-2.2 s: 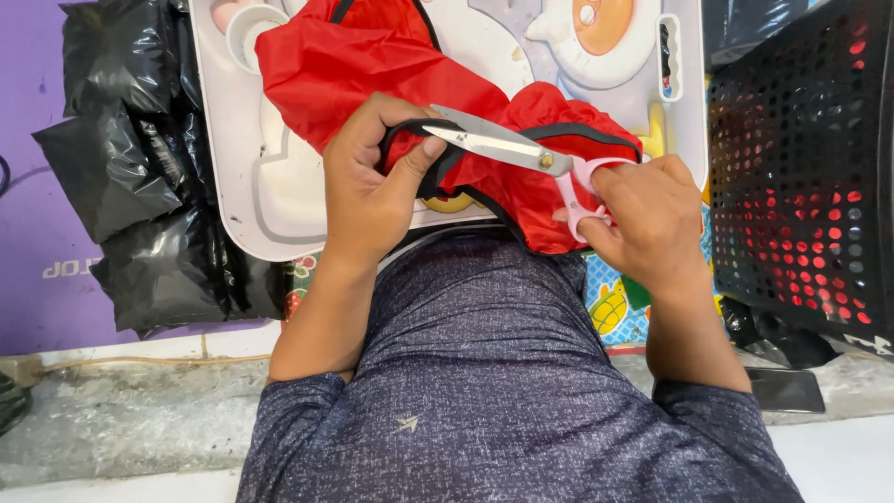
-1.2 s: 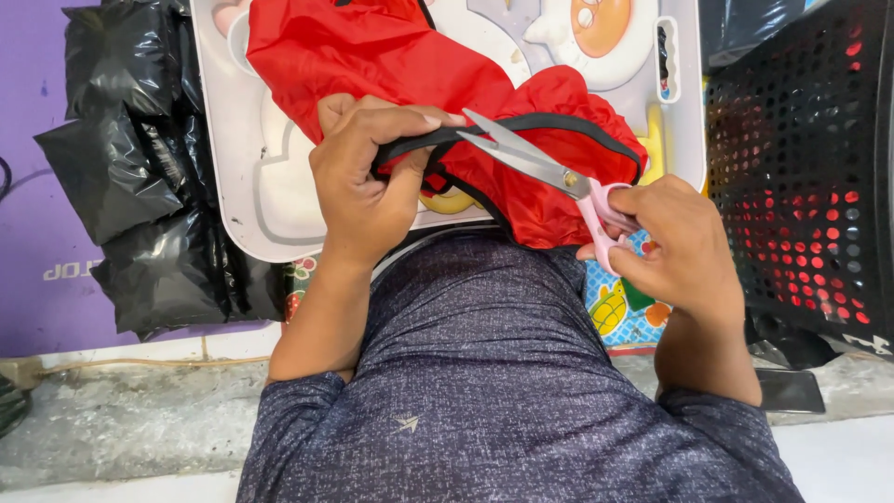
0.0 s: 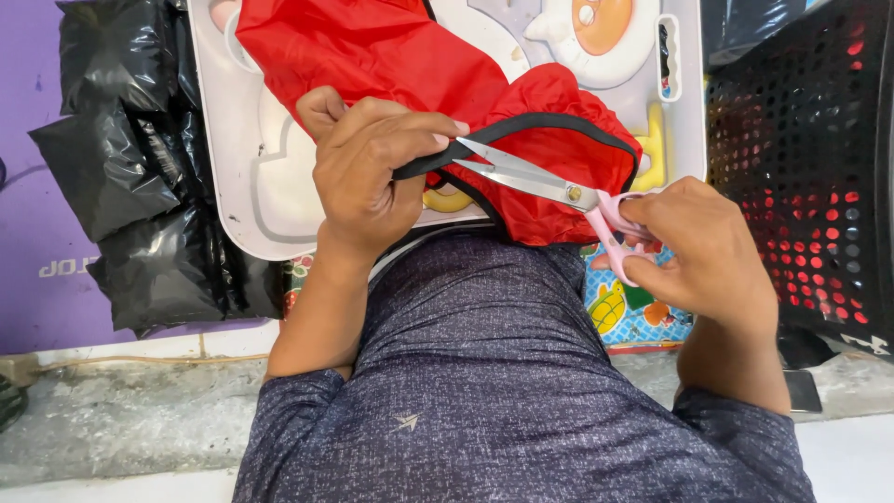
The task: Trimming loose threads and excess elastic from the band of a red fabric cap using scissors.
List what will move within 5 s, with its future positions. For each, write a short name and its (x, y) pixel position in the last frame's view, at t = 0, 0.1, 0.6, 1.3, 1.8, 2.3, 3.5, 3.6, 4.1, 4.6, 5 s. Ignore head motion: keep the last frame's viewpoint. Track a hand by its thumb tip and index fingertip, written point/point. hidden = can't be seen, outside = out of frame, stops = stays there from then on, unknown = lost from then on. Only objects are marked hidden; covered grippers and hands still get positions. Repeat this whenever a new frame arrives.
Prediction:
red fabric cap with black elastic band: (441, 89) (440, 89) (438, 90) (407, 82) (417, 84) (415, 88) (389, 80) (390, 59) (387, 78) (385, 82) (387, 76)
pink-handled scissors: (577, 196) (577, 195) (580, 192) (663, 122) (655, 110) stops
left hand: (422, 124)/(436, 147) (418, 123)/(435, 148) (410, 121)/(436, 145) (369, 64)/(387, 101) (390, 87)/(439, 112) (413, 136)/(421, 162) (377, 110)/(352, 79) (336, 52)/(315, 24) (367, 63)/(371, 101) (358, 62)/(383, 102) (377, 80)/(406, 104)
right hand: (620, 246)/(625, 222) (631, 242)/(627, 223) (626, 234)/(635, 221) (673, 185)/(695, 195) (650, 179)/(686, 167) (501, 121)/(496, 113) (497, 124)/(503, 120) (465, 115)/(484, 117) (460, 127)/(483, 116) (509, 100)/(494, 110) (518, 98)/(509, 97)

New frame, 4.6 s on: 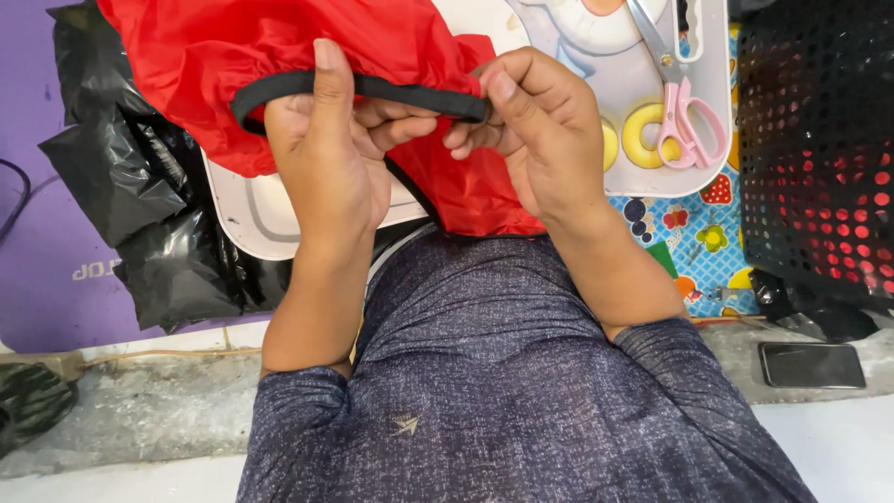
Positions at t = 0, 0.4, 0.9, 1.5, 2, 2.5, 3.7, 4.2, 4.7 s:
red fabric cap with black elastic band: (358, 70) (360, 62) (360, 63) (365, 66) (353, 58) (308, 51) (363, 87) (361, 90) (369, 79)
left hand: (325, 50)/(360, 90) (348, 68)/(387, 90) (350, 75)/(392, 98) (349, 77)/(393, 113) (304, 80)/(338, 97) outside (326, 128)/(311, 94) (245, 121)/(302, 88) (255, 128)/(337, 102)
right hand: (497, 78)/(483, 90) (507, 74)/(498, 74) (510, 87)/(503, 75) (479, 115)/(470, 128) (520, 75)/(523, 62) (522, 29)/(519, 19) (459, 114)/(460, 115) (457, 136)/(469, 138) (467, 102)/(474, 106)

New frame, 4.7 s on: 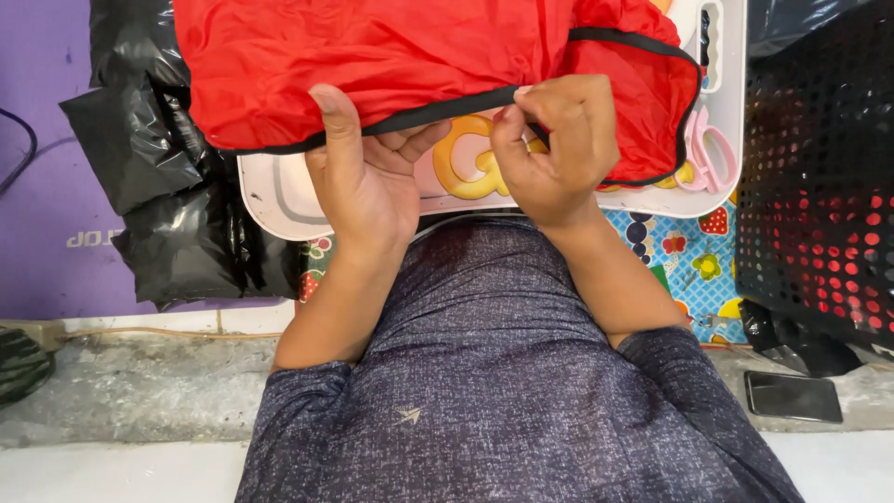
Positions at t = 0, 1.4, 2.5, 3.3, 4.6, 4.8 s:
red fabric cap with black elastic band: (430, 67) (447, 64) (413, 58) (450, 72) (464, 76) (463, 76)
left hand: (321, 99)/(392, 86) (322, 93)/(367, 71) (171, 125)/(194, 151) (324, 78)/(324, 22) (358, 80)/(380, 50) (359, 81)/(385, 50)
right hand: (517, 99)/(524, 104) (563, 84)/(560, 84) (581, 73)/(568, 65) (601, 108)/(606, 130) (519, 135)/(521, 143) (522, 134)/(519, 140)

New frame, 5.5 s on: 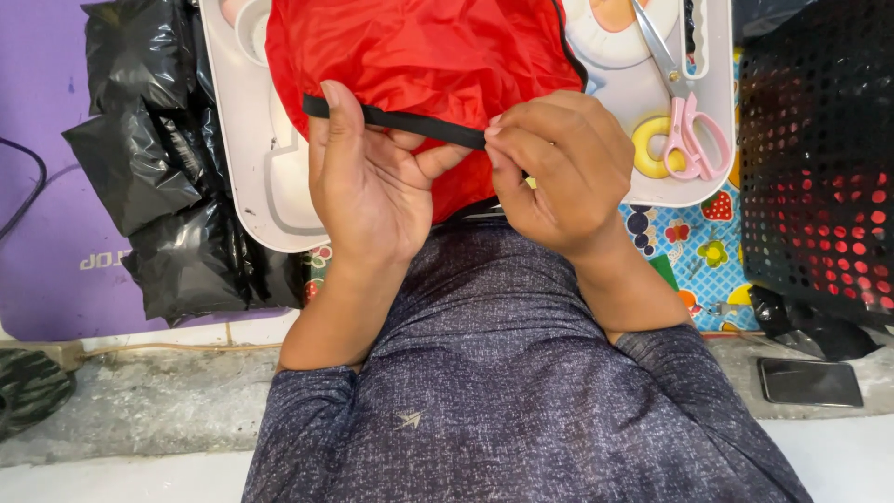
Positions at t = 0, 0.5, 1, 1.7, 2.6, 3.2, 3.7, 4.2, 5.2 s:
red fabric cap with black elastic band: (426, 81) (429, 82) (426, 82) (423, 82) (422, 80) (424, 78) (425, 76) (419, 76) (405, 80)
pink-handled scissors: (677, 85) (677, 85) (677, 85) (677, 85) (677, 85) (677, 85) (677, 85) (678, 83) (633, 149)
left hand: (330, 95)/(361, 65) (334, 100)/(363, 86) (338, 112)/(356, 69) (341, 112)/(362, 80) (377, 115)/(369, 76) (464, 107)/(445, 102) (464, 102)/(447, 100) (428, 83)/(415, 74) (421, 92)/(403, 59)
right hand: (497, 137)/(499, 140) (532, 119)/(536, 133) (493, 120)/(494, 121) (495, 121)/(493, 122) (493, 117)/(496, 119) (501, 110)/(508, 108) (535, 106)/(529, 102) (690, 134)/(710, 125) (627, 192)/(647, 182)

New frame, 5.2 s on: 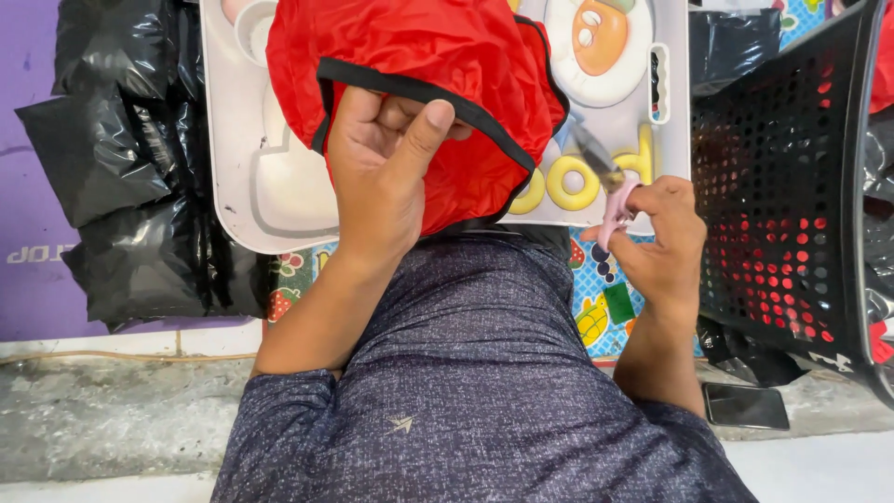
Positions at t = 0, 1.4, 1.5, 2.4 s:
pink-handled scissors: (612, 179) (574, 171) stops
right hand: (601, 219)/(621, 211) (563, 194)/(617, 220) (568, 190)/(616, 221) (558, 199)/(617, 222)

